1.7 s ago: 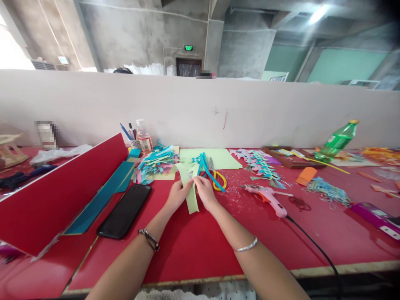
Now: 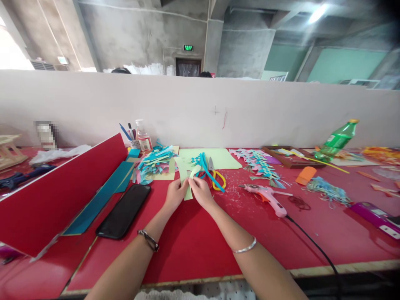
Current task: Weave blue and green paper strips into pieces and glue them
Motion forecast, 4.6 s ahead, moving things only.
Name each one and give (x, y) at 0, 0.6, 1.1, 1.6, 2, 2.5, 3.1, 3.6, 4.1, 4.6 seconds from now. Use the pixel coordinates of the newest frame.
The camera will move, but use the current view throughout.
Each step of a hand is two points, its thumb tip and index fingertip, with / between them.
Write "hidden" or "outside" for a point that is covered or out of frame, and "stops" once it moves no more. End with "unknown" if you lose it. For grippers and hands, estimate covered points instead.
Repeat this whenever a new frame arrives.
wide light green paper strip: (182, 172) (183, 170) (182, 169) (180, 168) (167, 165) (169, 165) (197, 181) (210, 212) (226, 237) (234, 251)
narrow light green paper strip: (194, 171) (195, 169) (193, 169) (196, 169) (199, 169) (201, 159) (203, 164) (205, 168) stops
left hand: (189, 179)/(189, 187) (189, 179)/(189, 187) (187, 179)/(186, 187) (188, 179)/(185, 189) (180, 173)/(178, 186) (181, 174)/(179, 186) (199, 193)/(196, 198) (181, 252)/(188, 241) (188, 250)/(190, 252) (187, 255)/(189, 255)
right hand: (191, 179)/(194, 187) (192, 177)/(195, 186) (189, 179)/(192, 188) (190, 178)/(193, 187) (191, 177)/(194, 187) (205, 155)/(204, 163) (209, 180)/(194, 174) (203, 250)/(200, 248) (204, 242)/(200, 244) (200, 256)/(198, 257)

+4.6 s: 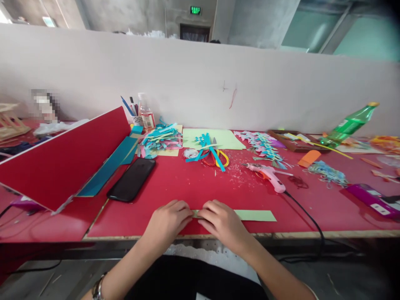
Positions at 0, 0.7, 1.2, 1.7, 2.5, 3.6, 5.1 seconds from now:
wide light green paper strip: (233, 215) (228, 213) (224, 210) (224, 210) (204, 213) (223, 203) (208, 208)
left hand: (189, 217)/(191, 217) (183, 214)/(181, 216) (176, 213)/(174, 218) (174, 211)/(173, 215) (170, 212)/(171, 212) (178, 215)/(175, 218) (179, 210)/(182, 214)
right hand: (201, 218)/(199, 219) (194, 213)/(196, 218) (189, 210)/(195, 217) (190, 210)/(195, 217) (207, 210)/(209, 217) (190, 211)/(194, 216) (210, 207)/(213, 209)

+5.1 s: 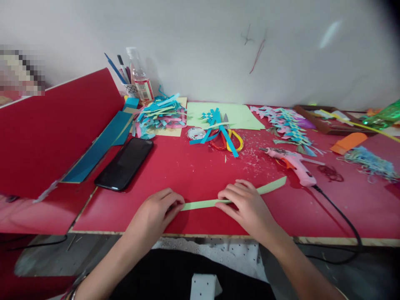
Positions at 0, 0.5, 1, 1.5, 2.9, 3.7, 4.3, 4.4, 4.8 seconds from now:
wide light green paper strip: (216, 203) (212, 205) (220, 203) (218, 207) (216, 206) (230, 206) (213, 206) stops
left hand: (180, 204)/(183, 206) (202, 205)/(200, 207) (198, 203)/(195, 209) (212, 207)/(206, 209) (213, 205)/(203, 208) (227, 205)/(216, 208) (206, 204)/(200, 207) (204, 206)/(198, 208) (187, 202)/(180, 208)
right hand: (218, 201)/(221, 203) (217, 204)/(218, 208) (237, 202)/(237, 208) (229, 207)/(230, 213) (247, 202)/(253, 210) (250, 204)/(253, 210) (256, 203)/(260, 208) (259, 203)/(264, 207) (265, 202)/(270, 207)

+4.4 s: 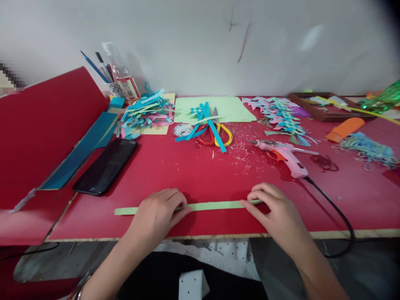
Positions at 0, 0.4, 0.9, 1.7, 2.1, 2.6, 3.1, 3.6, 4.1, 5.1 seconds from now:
wide light green paper strip: (193, 207) (195, 206) (208, 205) (184, 208) (178, 210) (176, 212) (179, 206) (179, 210) (182, 208) (169, 240)
left hand: (187, 206)/(181, 209) (169, 204)/(163, 210) (203, 211)/(202, 209) (162, 208)/(158, 211) (131, 211)/(127, 215) (112, 213)/(118, 203) (229, 251)/(225, 210) (157, 241)/(164, 216) (171, 218)/(175, 207) (173, 239)/(153, 255)
right hand: (245, 200)/(250, 204) (251, 199)/(257, 204) (232, 210)/(230, 209) (235, 202)/(240, 206) (236, 203)/(242, 207) (236, 202)/(242, 206) (236, 201)/(241, 205) (236, 202)/(242, 203) (210, 209)/(206, 207) (179, 238)/(193, 251)

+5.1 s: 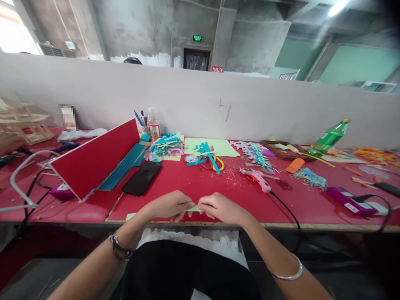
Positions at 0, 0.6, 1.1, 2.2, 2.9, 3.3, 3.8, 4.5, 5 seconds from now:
wide light green paper strip: (194, 209) (194, 211) (195, 211) (171, 203) (166, 207) (167, 207) (194, 208) (161, 208) (191, 207)
left hand: (197, 206)/(184, 219) (196, 209)/(185, 220) (200, 210)/(192, 221) (193, 205)/(191, 203) (200, 201)/(193, 208) (194, 199)/(188, 208) (203, 202)/(193, 215) (198, 207)/(192, 208) (187, 204)/(183, 207)
right hand: (199, 207)/(206, 217) (201, 211)/(207, 220) (202, 213)/(205, 219) (214, 200)/(215, 210) (207, 199)/(208, 208) (216, 192)/(220, 202) (209, 206)/(200, 202) (203, 204)/(209, 218) (210, 204)/(216, 217)

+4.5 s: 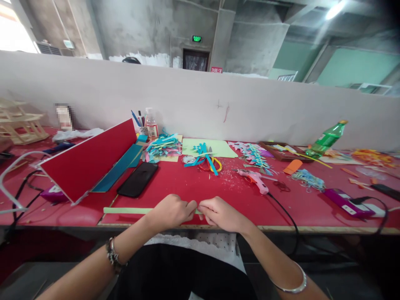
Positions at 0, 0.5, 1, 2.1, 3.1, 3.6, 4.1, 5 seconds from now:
wide light green paper strip: (156, 211) (187, 210) (179, 211) (186, 209) (189, 195) (184, 199) (181, 190) (186, 191)
left hand: (194, 210)/(188, 211) (183, 207)/(179, 210) (169, 207)/(166, 214) (180, 208)/(172, 218) (173, 196)/(168, 206) (179, 196)/(178, 199) (161, 187)/(160, 193) (183, 188)/(180, 202)
right hand: (199, 207)/(205, 221) (206, 207)/(212, 220) (215, 206)/(222, 217) (196, 210)/(196, 213) (222, 190)/(218, 183) (191, 197)/(190, 203) (202, 190)/(200, 195) (195, 191)/(193, 194)

